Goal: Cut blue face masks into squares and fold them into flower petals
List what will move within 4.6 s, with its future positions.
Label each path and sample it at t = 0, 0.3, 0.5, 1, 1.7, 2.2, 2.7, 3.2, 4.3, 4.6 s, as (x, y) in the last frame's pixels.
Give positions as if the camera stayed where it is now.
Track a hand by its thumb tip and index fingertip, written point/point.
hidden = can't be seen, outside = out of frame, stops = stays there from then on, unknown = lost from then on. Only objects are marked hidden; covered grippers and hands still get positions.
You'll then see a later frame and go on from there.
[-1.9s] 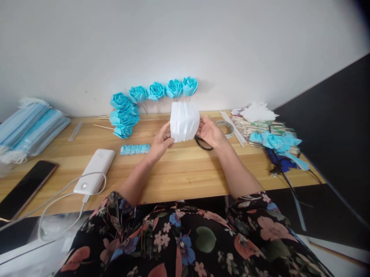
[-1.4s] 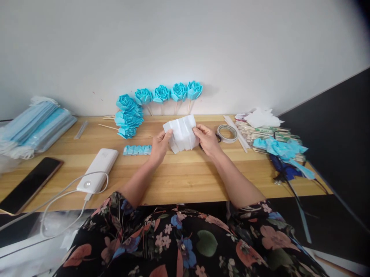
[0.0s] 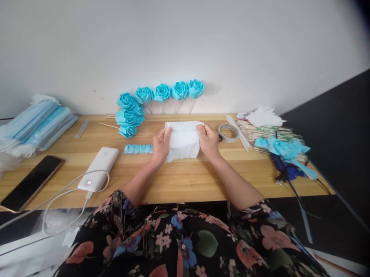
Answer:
blue and white face mask piece: (184, 141) (179, 136) (180, 133) (182, 133) (183, 133) (184, 134) (183, 138) (182, 135) (184, 141) (183, 139)
left hand: (170, 127)/(170, 137) (163, 125)/(168, 132) (166, 125)/(173, 129) (169, 128)/(169, 137) (171, 127)/(171, 135) (170, 130)/(171, 129) (170, 127)/(171, 133) (172, 131)/(172, 122) (181, 133)/(177, 121) (184, 135)/(183, 136)

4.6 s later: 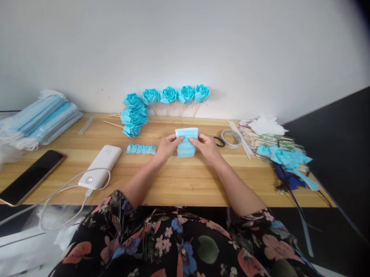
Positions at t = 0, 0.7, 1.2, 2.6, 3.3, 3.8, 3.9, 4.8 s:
blue and white face mask piece: (186, 142) (194, 148) (196, 146) (179, 136) (179, 141) (182, 144) (183, 145) (195, 144)
left hand: (188, 138)/(186, 139) (191, 150)/(185, 155) (190, 151)/(186, 155) (175, 128)/(171, 136) (170, 129)/(171, 136) (176, 132)/(176, 137) (177, 134)/(177, 139) (188, 143)/(187, 146)
right hand: (190, 139)/(189, 138) (198, 133)/(198, 136) (202, 131)/(203, 134) (182, 148)/(181, 142) (188, 142)/(181, 136) (196, 132)/(196, 137) (200, 130)/(195, 131) (203, 129)/(202, 134)

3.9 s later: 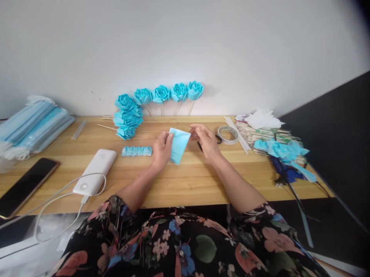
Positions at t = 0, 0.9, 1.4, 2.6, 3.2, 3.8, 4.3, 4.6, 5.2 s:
blue and white face mask piece: (179, 144) (191, 143) (195, 138) (192, 143) (181, 142) (171, 137) (163, 138) (168, 138) (164, 137)
left hand: (172, 133)/(173, 138) (183, 142)/(183, 145) (185, 143)/(182, 148) (186, 143)/(183, 144) (178, 134)/(173, 139) (162, 127)/(159, 136) (155, 125)/(157, 132) (159, 127)/(160, 132) (154, 127)/(156, 131)
right hand: (195, 128)/(190, 129) (198, 127)/(197, 132) (206, 122)/(205, 127) (198, 128)/(197, 132) (183, 140)/(183, 129) (171, 151)/(177, 156) (170, 153)/(171, 157) (167, 137)/(171, 139) (205, 133)/(207, 141)

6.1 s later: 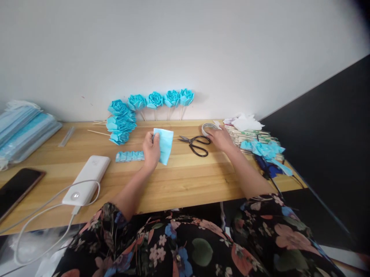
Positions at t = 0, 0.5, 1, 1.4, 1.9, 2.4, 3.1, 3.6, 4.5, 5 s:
blue and white face mask piece: (165, 145) (166, 145) (168, 146) (173, 151) (174, 154) (174, 156) (169, 147) (170, 147) (161, 139) (161, 141)
left hand: (156, 134)/(157, 139) (158, 134)/(158, 141) (160, 134)/(161, 138) (169, 140)/(170, 142) (177, 144)/(174, 142) (178, 146)/(171, 150) (167, 137)/(166, 141) (167, 137)/(166, 141) (157, 132)/(157, 135) (156, 132)/(156, 135)
right hand: (208, 135)/(205, 134) (182, 136)/(178, 133) (170, 138)/(174, 146) (177, 137)/(175, 135) (177, 138)/(177, 142) (175, 140)/(175, 144) (173, 138)/(173, 145) (175, 137)/(179, 147) (161, 157)/(168, 159) (167, 145)/(168, 154)

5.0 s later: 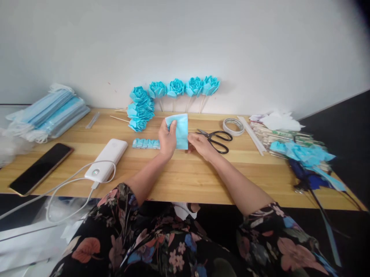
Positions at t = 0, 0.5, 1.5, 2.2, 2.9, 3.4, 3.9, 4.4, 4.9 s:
blue and white face mask piece: (179, 131) (186, 134) (182, 131) (180, 130) (184, 134) (187, 137) (191, 140) (197, 141) (201, 135)
left hand: (174, 121)/(174, 125) (181, 124)/(181, 127) (177, 120)/(176, 123) (175, 120)/(175, 122) (180, 122)/(179, 124) (186, 125)/(185, 127) (192, 130)/(192, 131) (200, 137)/(194, 141) (197, 135)/(191, 141)
right hand: (185, 135)/(185, 145) (191, 129)/(198, 142) (188, 131)/(197, 145) (183, 135)/(189, 148) (191, 130)/(198, 143) (193, 129)/(200, 141) (203, 121)/(202, 128) (204, 122)/(203, 126) (214, 116)/(213, 121)

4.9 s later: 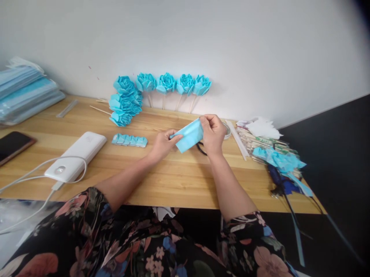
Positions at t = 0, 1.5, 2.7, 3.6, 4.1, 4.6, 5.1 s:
blue and white face mask piece: (188, 135) (180, 148) (173, 124) (177, 140) (184, 138) (194, 134) (194, 134)
left hand: (184, 135)/(177, 141) (182, 129)/(176, 133) (166, 115)/(162, 121) (175, 124)/(173, 130) (182, 133)/(179, 137) (185, 138)/(178, 142) (185, 139)/(178, 142)
right hand: (203, 117)/(201, 121) (182, 131)/(183, 134) (168, 138)/(172, 140) (190, 120)/(184, 122) (194, 120)/(193, 127) (210, 115)/(208, 121) (210, 115)/(208, 121)

